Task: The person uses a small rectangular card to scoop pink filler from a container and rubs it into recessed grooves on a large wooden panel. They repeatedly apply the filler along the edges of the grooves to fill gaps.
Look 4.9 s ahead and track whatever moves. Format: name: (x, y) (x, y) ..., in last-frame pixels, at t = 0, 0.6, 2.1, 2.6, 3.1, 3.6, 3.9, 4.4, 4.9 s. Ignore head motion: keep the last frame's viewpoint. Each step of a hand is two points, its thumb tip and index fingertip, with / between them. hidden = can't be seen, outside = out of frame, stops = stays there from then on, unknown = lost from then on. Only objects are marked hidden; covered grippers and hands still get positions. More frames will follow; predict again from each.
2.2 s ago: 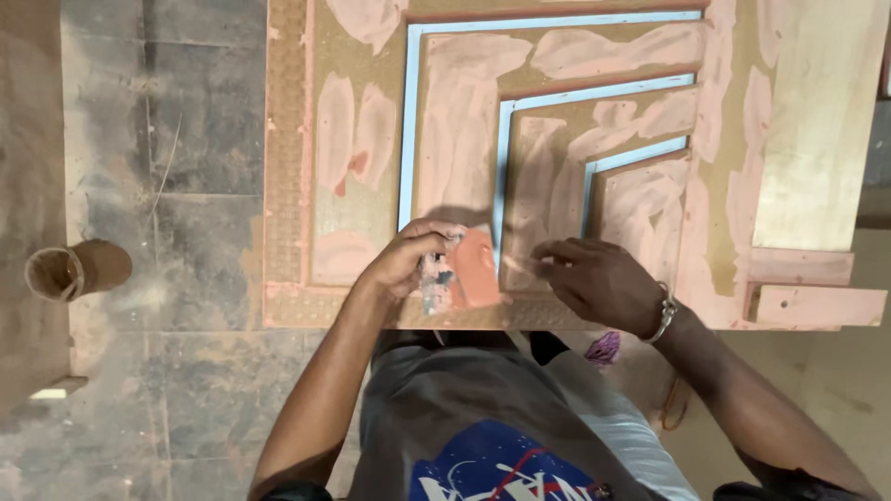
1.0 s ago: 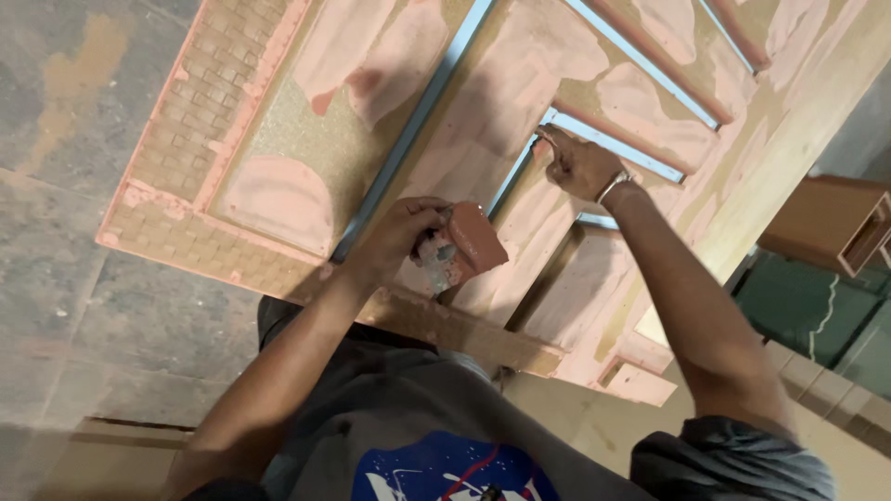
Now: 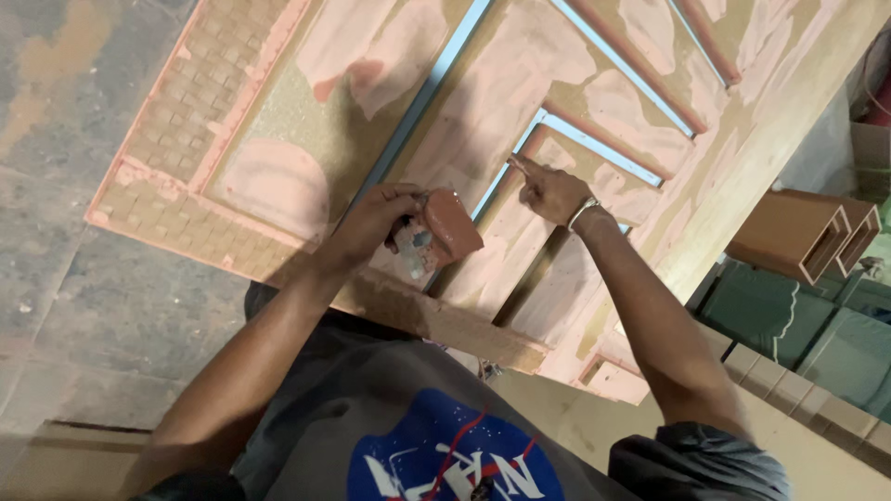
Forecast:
small rectangular card with pink filler: (437, 235) (428, 219) (402, 209) (398, 205) (401, 203) (467, 297) (513, 294) (543, 244) (512, 239)
left hand: (415, 201)/(430, 212) (403, 193)/(420, 198) (376, 185)/(399, 178) (365, 181)/(390, 167) (363, 184)/(385, 173) (457, 257)/(476, 260) (524, 263)/(529, 270) (533, 217)/(539, 219) (497, 210)/(505, 209)
right hand: (529, 207)/(508, 158) (499, 238)/(487, 199) (489, 228)/(477, 180) (466, 257)/(455, 207) (482, 257)/(454, 218) (508, 323)/(513, 269) (562, 335)/(563, 305) (606, 301)/(610, 259) (569, 258)/(578, 201)

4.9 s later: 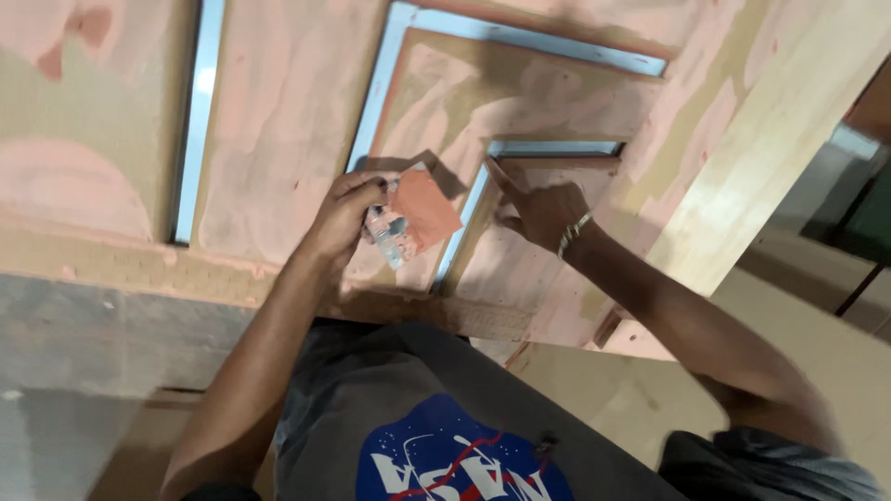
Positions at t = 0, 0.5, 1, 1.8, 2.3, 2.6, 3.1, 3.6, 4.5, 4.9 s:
small rectangular card with pink filler: (414, 216) (404, 218) (392, 220) (374, 236) (359, 233) (353, 242) (341, 247) (330, 251) (365, 261) (307, 185)
left hand: (385, 189)/(398, 185) (368, 200)/(385, 185) (350, 206)/(370, 186) (336, 215)/(358, 205) (319, 220)/(338, 213) (314, 228)/(335, 230) (295, 228)/(316, 241) (289, 234)/(313, 252) (345, 224)/(367, 223) (265, 167)/(292, 155)
right hand: (499, 219)/(489, 153) (512, 196)/(485, 152) (509, 182)/(481, 150) (504, 190)/(479, 139) (487, 202)/(459, 163) (502, 177)/(472, 136) (478, 220)/(452, 192) (485, 208)/(460, 179) (406, 278)/(367, 233) (381, 245)/(340, 211)

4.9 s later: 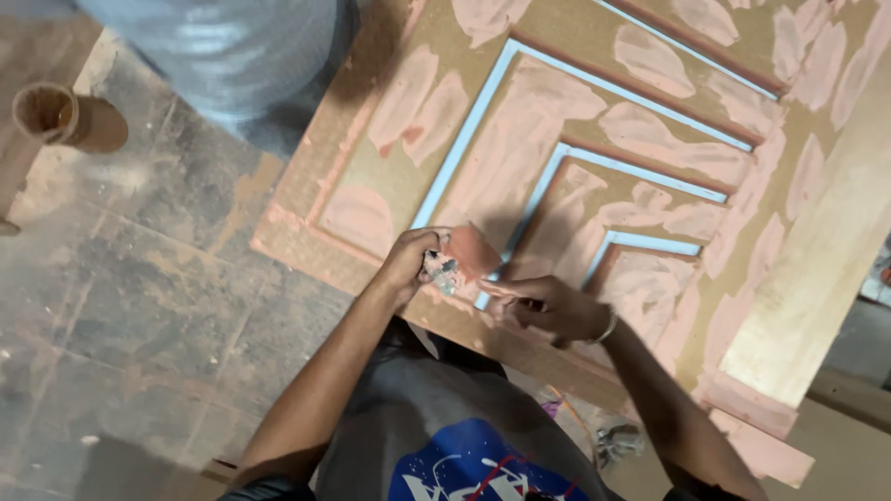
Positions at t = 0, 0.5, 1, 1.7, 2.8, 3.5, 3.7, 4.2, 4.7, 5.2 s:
small rectangular card with pink filler: (459, 259) (459, 234) (452, 226) (455, 212) (452, 241) (434, 234) (432, 244) (433, 245) (423, 236) (422, 231)
left hand: (438, 240)/(455, 237) (436, 209)/(451, 209) (426, 194)/(439, 191) (427, 193)/(438, 191) (431, 214)/(438, 225) (409, 214)/(421, 218) (408, 219)/(427, 219) (409, 218)/(428, 217) (398, 217)/(420, 208) (396, 209)/(414, 212)
right hand: (512, 308)/(488, 278) (534, 101)/(524, 70) (550, 101)/(533, 63) (535, 118)/(518, 85) (508, 227)/(482, 184) (521, 200)/(508, 162) (522, 184)/(510, 137) (539, 170)/(525, 138) (530, 222)/(516, 185) (540, 166)/(531, 172)

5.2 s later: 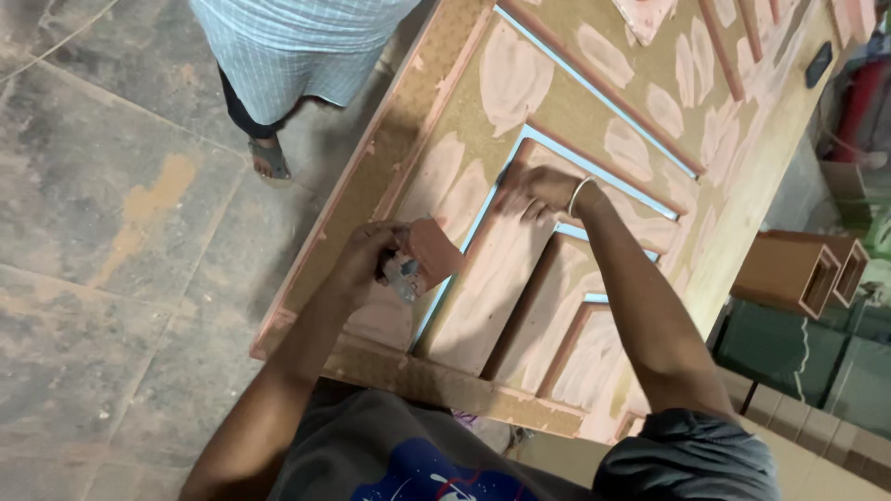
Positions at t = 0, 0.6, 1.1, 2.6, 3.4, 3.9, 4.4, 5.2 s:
small rectangular card with pink filler: (420, 259) (418, 237) (440, 282) (400, 258) (380, 231) (377, 228) (372, 215) (406, 259)
left hand: (393, 235)/(412, 238) (384, 214)/(405, 218) (426, 252)/(444, 246) (366, 238)/(384, 230) (339, 206)/(359, 199) (336, 205)/(354, 206) (338, 189)/(355, 197) (384, 224)/(404, 222)
right hand: (523, 193)/(510, 196) (484, 260)/(471, 220) (481, 295)/(464, 239) (466, 227)/(459, 193) (431, 304)/(401, 259) (435, 233)/(419, 204) (411, 284)/(398, 245) (448, 271)/(430, 216)

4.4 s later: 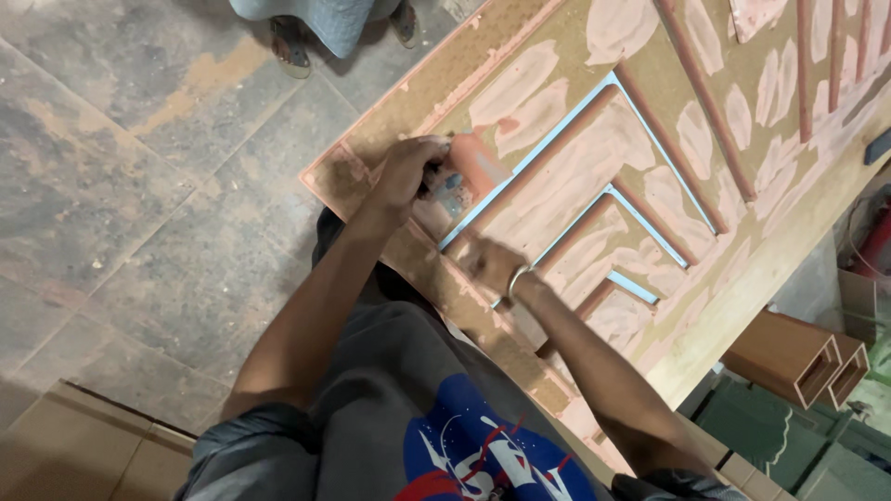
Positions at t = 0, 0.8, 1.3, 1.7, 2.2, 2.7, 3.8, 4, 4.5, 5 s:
small rectangular card with pink filler: (459, 181) (479, 232) (505, 228) (489, 197) (487, 168) (478, 95) (501, 69) (488, 71) (465, 117) (463, 170)
left hand: (438, 146)/(450, 159) (471, 191)/(489, 196) (520, 180)/(523, 195) (487, 161)/(505, 169) (505, 136)/(513, 153) (478, 58)/(488, 64) (512, 36)/(514, 51) (497, 39)/(503, 50) (475, 85)/(484, 90) (476, 134)/(488, 147)
right hand: (465, 265)/(463, 225) (519, 255)/(521, 195) (543, 270)/(555, 195) (561, 258)/(573, 189) (551, 225)/(561, 169) (530, 93)/(539, 78) (477, 79)/(484, 89) (518, 57)/(536, 67) (522, 163)/(548, 124) (534, 218)/(558, 170)

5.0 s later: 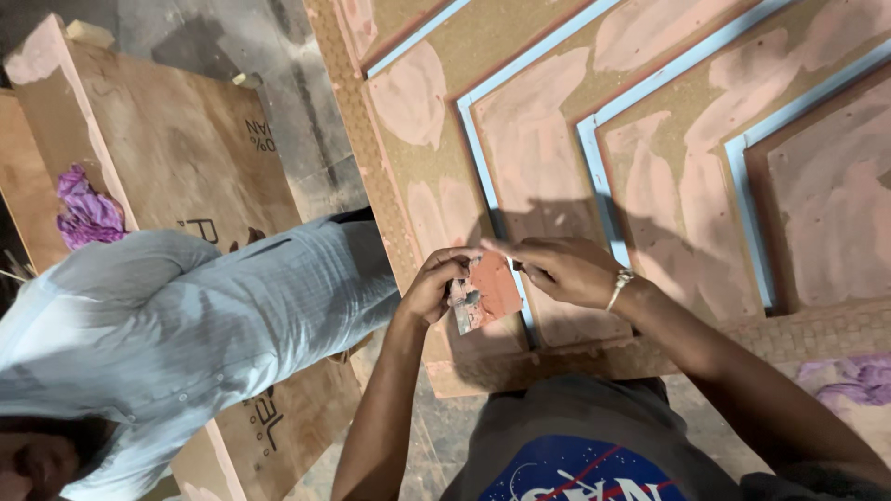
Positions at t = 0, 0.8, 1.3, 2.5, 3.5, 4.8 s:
small rectangular card with pink filler: (486, 291) (453, 258) (451, 266) (456, 262) (529, 311) (485, 291)
left hand: (461, 273)/(480, 255) (432, 257)/(446, 237) (432, 263)/(444, 245) (439, 263)/(452, 239) (517, 298)/(531, 283) (465, 287)/(474, 280)
right hand: (534, 272)/(492, 241) (487, 216)/(507, 174) (495, 191)/(493, 182) (485, 200)/(489, 175) (609, 349)/(595, 301) (534, 312)/(554, 270)

